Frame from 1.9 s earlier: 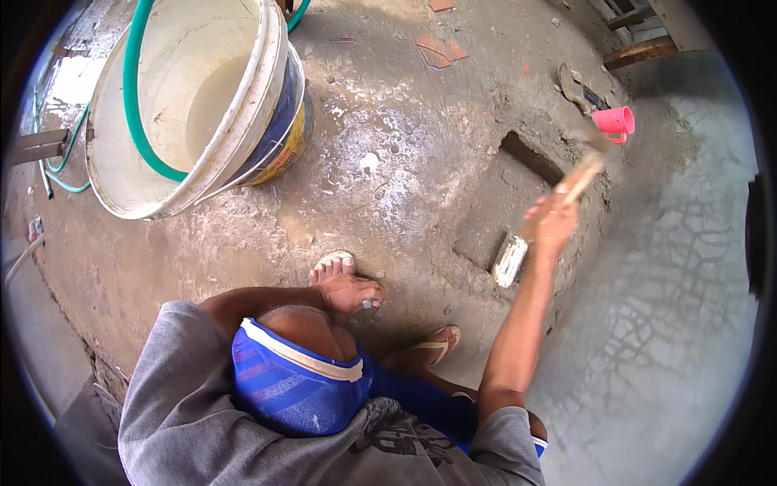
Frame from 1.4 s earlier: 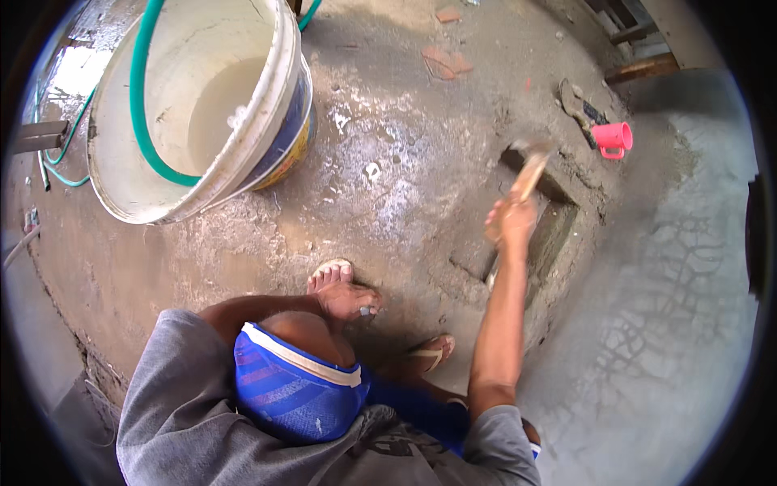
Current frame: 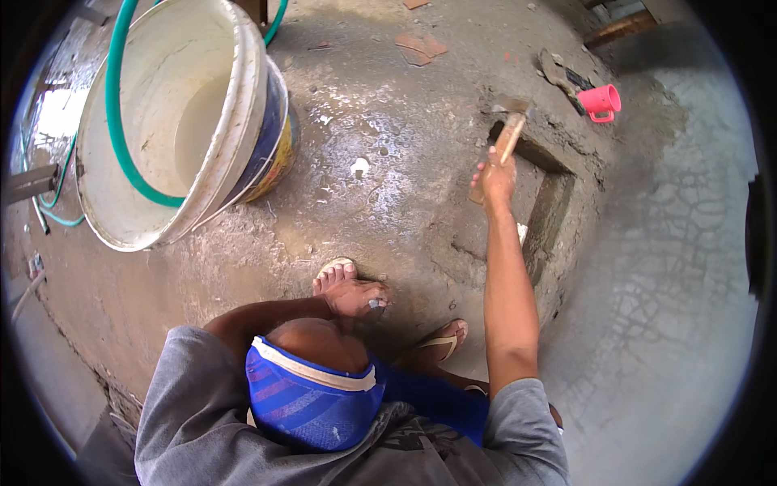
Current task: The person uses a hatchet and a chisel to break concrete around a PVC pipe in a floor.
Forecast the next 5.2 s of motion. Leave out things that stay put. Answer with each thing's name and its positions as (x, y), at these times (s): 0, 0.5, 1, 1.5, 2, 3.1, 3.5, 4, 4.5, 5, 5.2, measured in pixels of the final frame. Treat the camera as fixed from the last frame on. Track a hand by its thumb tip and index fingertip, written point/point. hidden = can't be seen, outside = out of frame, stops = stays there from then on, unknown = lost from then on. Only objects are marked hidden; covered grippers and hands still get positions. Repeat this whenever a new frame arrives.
wooden-handled hatchet: (506, 142) (452, 250) (481, 190) (489, 179) (500, 255) (448, 303) (456, 309) (523, 241) (493, 222) (641, 289) (487, 237)
thin metal chisel: (375, 303) (365, 305) (364, 304) (358, 298) (358, 281) (413, 178) (442, 176) (452, 185) (448, 192) (458, 202) (450, 212)
left hand: (372, 308)/(382, 296) (372, 307)/(379, 297) (374, 310)/(378, 297) (371, 304)/(375, 297) (365, 288)/(364, 282) (423, 170)/(418, 168) (443, 189)/(440, 184) (450, 198)/(447, 193) (444, 207)/(441, 202) (439, 211)/(444, 208) (438, 212)/(446, 206)
right hand: (490, 150)/(489, 159) (450, 255)/(432, 263) (473, 201)/(457, 214) (483, 182)/(470, 192) (500, 279)/(504, 280) (458, 329)/(466, 316) (457, 330)/(458, 330) (510, 275)/(512, 271) (489, 253)/(500, 247) (596, 274)/(601, 241) (497, 256)/(505, 252)

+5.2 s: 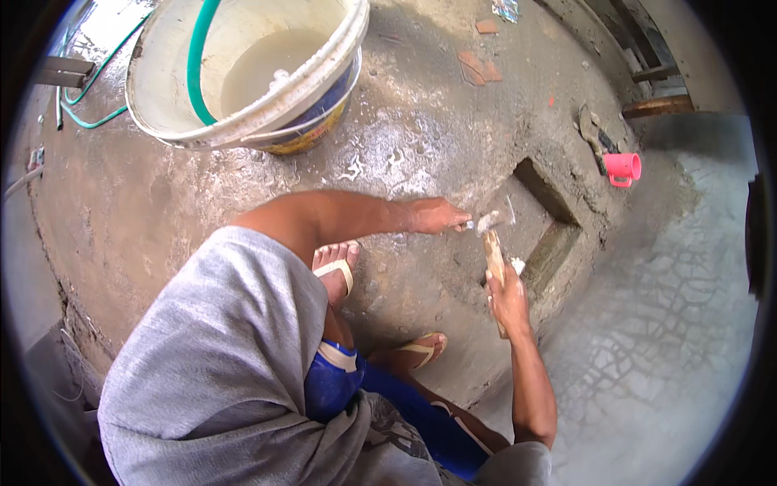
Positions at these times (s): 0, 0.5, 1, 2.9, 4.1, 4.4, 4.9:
wooden-handled hatchet: (494, 255) (505, 254) (509, 254) (499, 253) (604, 245) (546, 247) (613, 273)
thin metal chisel: (465, 225) (472, 228) (472, 226) (469, 219) (480, 204) (489, 203) (490, 205)
left hand: (454, 222)/(462, 219) (458, 226)/(468, 221) (457, 229)/(476, 221) (463, 224)/(469, 220) (471, 210)/(467, 208) (473, 209)/(472, 208) (478, 210)/(477, 207)
right hand: (499, 275)/(507, 275) (503, 277)/(510, 273) (504, 280)/(512, 273) (492, 275)/(496, 278) (577, 270)/(581, 267) (526, 264)/(537, 259) (572, 257)/(581, 254)

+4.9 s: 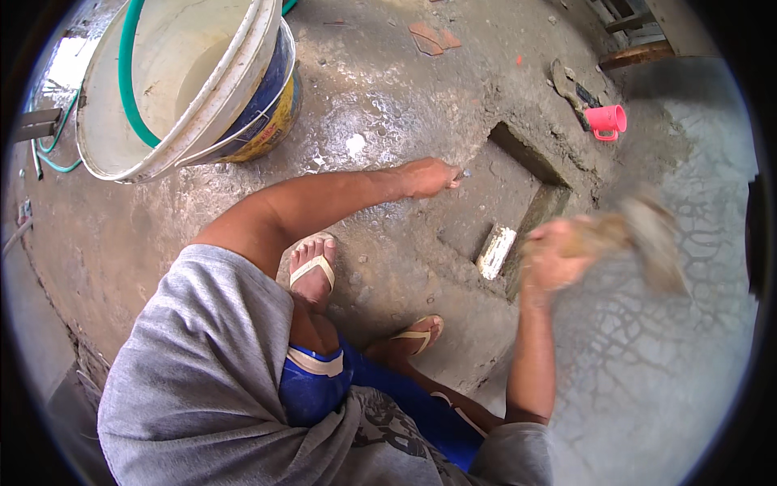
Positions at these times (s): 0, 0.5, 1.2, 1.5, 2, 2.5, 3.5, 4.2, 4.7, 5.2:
wooden-handled hatchet: (603, 234) (634, 201) (662, 203) (525, 190) (518, 199) (537, 195) (483, 240) (601, 307) (512, 245) (475, 244)
thin metal chisel: (461, 175) (455, 149) (457, 163) (454, 168) (455, 175) (464, 165) (461, 196) (452, 195) (454, 198) (417, 195)
left hand: (449, 183)/(448, 179) (456, 165)/(446, 166) (452, 177)/(441, 175) (450, 180)/(444, 177) (457, 184)/(447, 180) (460, 176)/(448, 175) (448, 198)/(448, 196) (442, 203)/(442, 202) (447, 204)/(448, 194) (425, 197)/(428, 197)
right hand: (554, 222)/(564, 217) (590, 204)/(595, 199) (621, 188)/(621, 187) (516, 212)/(522, 214) (499, 222)/(506, 226) (514, 209)/(515, 214) (477, 263)/(485, 264) (540, 273)/(541, 273) (487, 243)/(485, 246) (454, 244)/(451, 250)

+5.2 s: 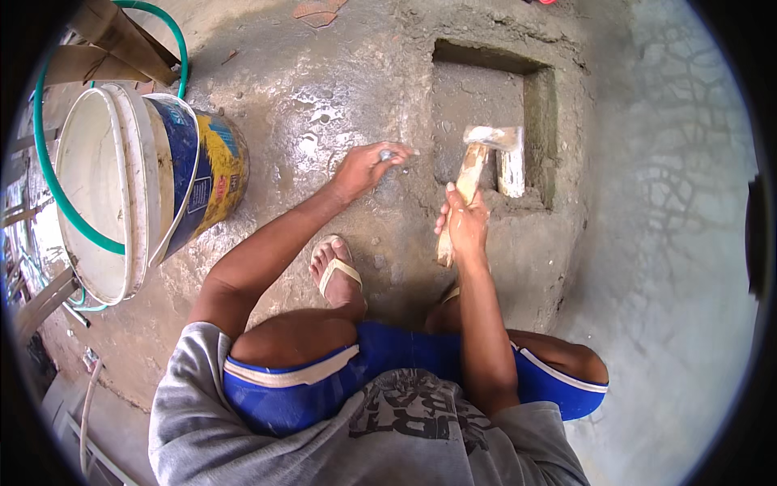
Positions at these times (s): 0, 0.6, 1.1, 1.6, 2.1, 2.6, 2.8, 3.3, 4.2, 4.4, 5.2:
wooden-handled hatchet: (471, 173) (450, 183) (423, 197) (495, 183) (531, 185) (497, 175) (472, 171) (446, 166) (474, 117) (446, 116) (445, 240)
thin metal chisel: (388, 156) (410, 130) (331, 148) (289, 184) (266, 176) (276, 171) (297, 170) (297, 167) (319, 209) (299, 202) (388, 135)
left hand: (397, 154)/(401, 151) (420, 123)/(421, 118) (321, 127)/(324, 129) (268, 177)/(273, 174) (266, 171)/(271, 170) (284, 170)/(286, 163) (291, 174)/(293, 167) (299, 169)/(302, 165) (298, 185)/(305, 190) (292, 192)/(299, 195) (390, 137)/(390, 133)
right hand: (449, 184)/(452, 191) (431, 200)/(434, 205) (418, 225)/(431, 210) (457, 194)/(457, 190) (457, 185)/(464, 178) (463, 174)/(468, 174) (452, 181)/(454, 187) (439, 181)/(444, 187) (451, 139)/(454, 146) (453, 149)/(466, 148) (459, 273)/(463, 264)

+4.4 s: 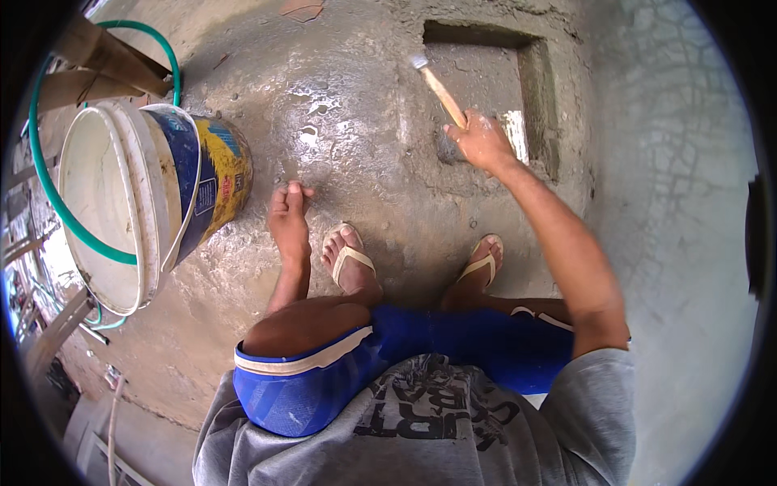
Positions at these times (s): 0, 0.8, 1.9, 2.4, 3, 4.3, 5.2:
wooden-handled hatchet: (443, 96) (454, 221) (457, 136) (491, 94) (649, 73) (595, 57) (460, 177)
thin metal chisel: (303, 194) (386, 120) (413, 131) (421, 133) (395, 127) (425, 108) (359, 115)
left hand: (296, 185)/(303, 188) (388, 121)/(388, 118) (409, 144)/(405, 142) (412, 144)/(413, 141) (401, 140)/(403, 136) (415, 115)/(416, 120) (362, 106)/(361, 105)
right hand: (453, 128)/(466, 127) (470, 252)/(473, 243) (467, 166)/(477, 164) (498, 130)/(502, 122) (582, 82)/(576, 78) (538, 81)/(532, 70) (476, 204)/(481, 187)

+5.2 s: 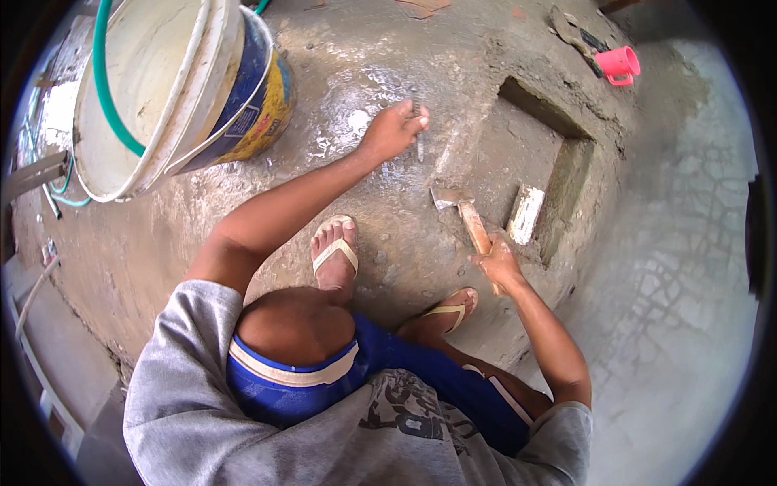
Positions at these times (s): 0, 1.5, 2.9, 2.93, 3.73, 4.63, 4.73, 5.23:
wooden-handled hatchet: (472, 225) (456, 215) (447, 225) (444, 223) (434, 243) (447, 244) stops
thin metal chisel: (419, 126) (347, 146) (364, 213) (364, 212) (406, 178) hidden hidden hidden
left hand: (427, 120)/(425, 119) (353, 159)/(345, 146) (369, 226)/(364, 210) (369, 226)/(364, 210) (403, 177)/(417, 174) unknown
right hand: (476, 254)/(486, 241) (435, 236)/(443, 238) (436, 241)/(445, 249) (430, 243)/(438, 250) (426, 281)/(435, 275) (428, 277)/(447, 269) stops

